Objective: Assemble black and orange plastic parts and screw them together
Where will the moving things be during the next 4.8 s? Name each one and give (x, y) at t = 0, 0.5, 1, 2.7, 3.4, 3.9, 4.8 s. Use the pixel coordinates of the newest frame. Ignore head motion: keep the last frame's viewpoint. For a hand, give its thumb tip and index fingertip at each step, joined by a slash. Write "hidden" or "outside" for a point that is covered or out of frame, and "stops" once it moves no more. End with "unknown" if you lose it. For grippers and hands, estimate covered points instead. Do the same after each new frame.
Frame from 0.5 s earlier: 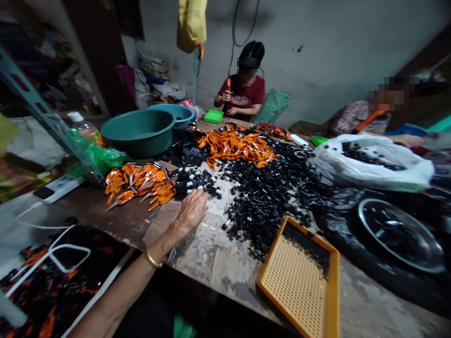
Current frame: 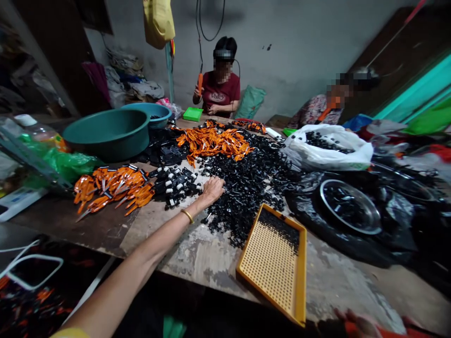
small black wheel axle: hidden (215, 207) (220, 251) (217, 251) (217, 259) (222, 252) (196, 249)
left hand: (224, 189)/(225, 185) (221, 215)/(216, 213) (216, 254)/(211, 253) (228, 184)/(226, 177) (218, 183)/(221, 179) (197, 207)/(210, 201) (185, 242)/(202, 223)

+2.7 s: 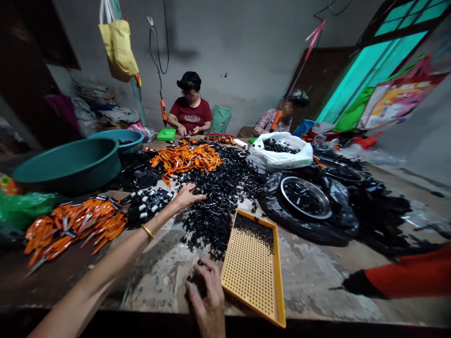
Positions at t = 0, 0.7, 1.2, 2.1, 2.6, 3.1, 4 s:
black plastic toy car frame: hidden hidden hidden (170, 271) (161, 294) (153, 284) (150, 270)
small black wheel axle: (195, 272) (195, 281) (198, 272) (172, 275) (163, 289) (195, 262) (186, 266)
left hand: (202, 199)/(200, 192) (192, 200)/(195, 195) (172, 229)/(184, 220) (160, 270)/(176, 244) (156, 295)/(158, 292) (149, 286)/(151, 295) (146, 274)/(152, 279)
right hand: (195, 284)/(195, 268) (194, 284)/(195, 269) (196, 283)/(208, 258) (171, 281)/(174, 254) (173, 298)/(160, 272) (188, 259)/(188, 253) (182, 266)/(187, 256)

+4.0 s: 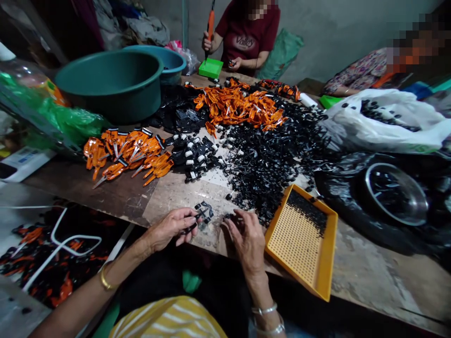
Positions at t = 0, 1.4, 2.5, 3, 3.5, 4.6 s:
black plastic toy car frame: (201, 215) (209, 233) (211, 240) (210, 239) (216, 234) hidden
small black wheel axle: (232, 220) (211, 233) (214, 240) (212, 237) (218, 232) hidden
left hand: (199, 219)/(200, 222) (203, 235)/(201, 240) (201, 243)/(200, 245) (201, 243)/(200, 247) (204, 237)/(201, 242) (164, 170)/(167, 164)
right hand: (229, 219)/(232, 211) (208, 235)/(206, 226) (208, 247)/(207, 235) (212, 247)/(212, 233) (224, 242)/(219, 233) unknown

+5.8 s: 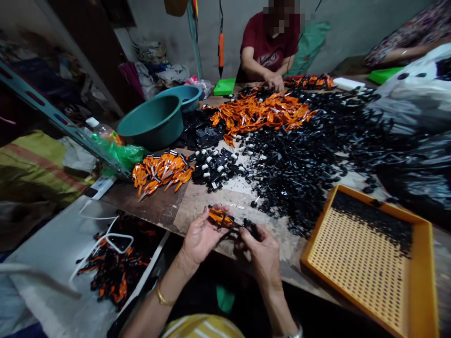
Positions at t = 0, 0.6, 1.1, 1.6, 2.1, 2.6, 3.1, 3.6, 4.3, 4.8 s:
black plastic toy car frame: (240, 226) (239, 226) (237, 226) (234, 226) (233, 225) (233, 227) (214, 220) (196, 221) (199, 223) (213, 227)
small black wheel axle: (250, 227) (250, 226) (247, 226) (246, 226) (245, 225) (245, 231) (223, 219) (201, 222) hidden hidden
orange plastic toy car body: (221, 218) (222, 219) (220, 221) (219, 225) (218, 226) (217, 223) (199, 212) (182, 211) (184, 212) (201, 214)
black toy car base with motor and wheels: hidden hidden hidden hidden hidden hidden hidden (230, 168) (233, 192) (236, 215)
left hand: (212, 210)/(219, 207) (213, 211)/(222, 208) (209, 210)/(221, 211) (228, 227)/(219, 222) (226, 229)/(216, 225) (222, 224)/(215, 220) (200, 216)/(201, 205) (182, 211)/(184, 205) (183, 210)/(187, 204) (204, 216)/(207, 207)
right hand: (240, 226)/(244, 231) (240, 225)/(244, 230) (239, 224)/(241, 232) (239, 228)/(241, 228) (239, 228)/(242, 223) (233, 233)/(234, 232) (215, 220)/(216, 227) (233, 173)/(228, 162) unknown

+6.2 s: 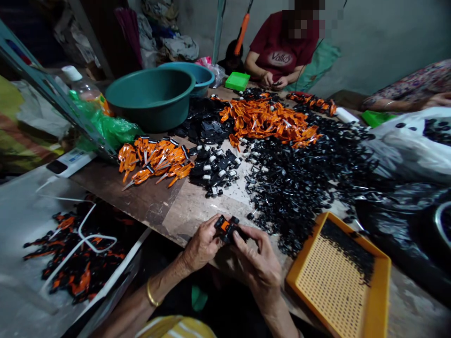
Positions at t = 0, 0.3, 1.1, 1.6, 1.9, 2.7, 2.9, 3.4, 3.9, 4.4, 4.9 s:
black plastic toy car frame: (226, 234) (223, 232) (220, 227) (221, 227) (223, 224) (235, 236) (241, 232) (253, 257) (253, 257) (254, 256) (260, 260)
orange plastic toy car body: (224, 226) (220, 223) (217, 219) (218, 218) (220, 217) (232, 227) (239, 223) (251, 247) (253, 250) (253, 252) (260, 258)
black toy car base with motor and wheels: (234, 232) (229, 229) (227, 225) (227, 225) (228, 224) (239, 239) (244, 233) (252, 248) (252, 248) (252, 247) (258, 254)
left hand: (229, 238)/(237, 223) (227, 236)/(232, 221) (224, 232)/(227, 216) (224, 241)/(232, 216) (229, 221)/(230, 213) (245, 238)/(249, 225) (252, 241)/(257, 230) (266, 232)/(269, 243) (261, 230)/(260, 237) (260, 239)/(257, 237) (269, 245)/(264, 248)
right hand: (239, 246)/(234, 234) (234, 245)/(228, 232) (234, 239)/(225, 224) (229, 237)/(224, 224) (231, 234)/(224, 224) (248, 249)/(236, 234) (250, 250)/(241, 236) (272, 254)/(251, 243) (280, 268)/(261, 255) outside unknown

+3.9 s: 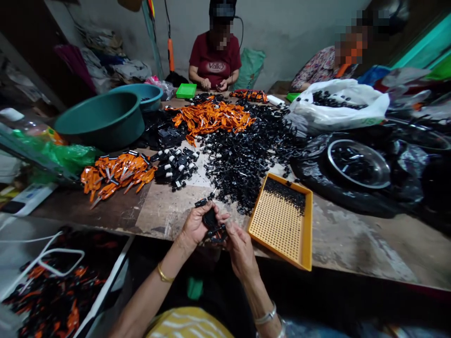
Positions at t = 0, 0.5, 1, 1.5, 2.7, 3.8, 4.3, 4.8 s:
orange electric screwdriver: hidden outside outside (417, 233) (390, 237) (293, 215) (289, 215) (311, 219)
black plastic toy car frame: (211, 224) (213, 224) (216, 225) (229, 227) stops
orange plastic toy car body: (209, 220) (212, 222) (215, 223) (230, 225) (231, 223) (227, 224) (227, 224) (226, 218)
black toy car base with motor and wheels: (209, 218) (210, 218) (213, 221) (227, 223) (229, 222) (226, 223) (227, 223) (230, 225)
left hand: (214, 203)/(213, 208) (216, 210)/(212, 210) (221, 211)/(217, 215) (232, 213)/(230, 219) (235, 211)/(234, 218) (232, 208)/(232, 217) (232, 208)/(233, 217) (237, 210)/(236, 220)
right hand: (227, 223)/(218, 222) (379, 239)/(394, 227) outside (336, 227)/(356, 220) (326, 225)/(334, 227) (280, 222)/(275, 229) (272, 220)/(269, 231) (276, 224)/(276, 221)

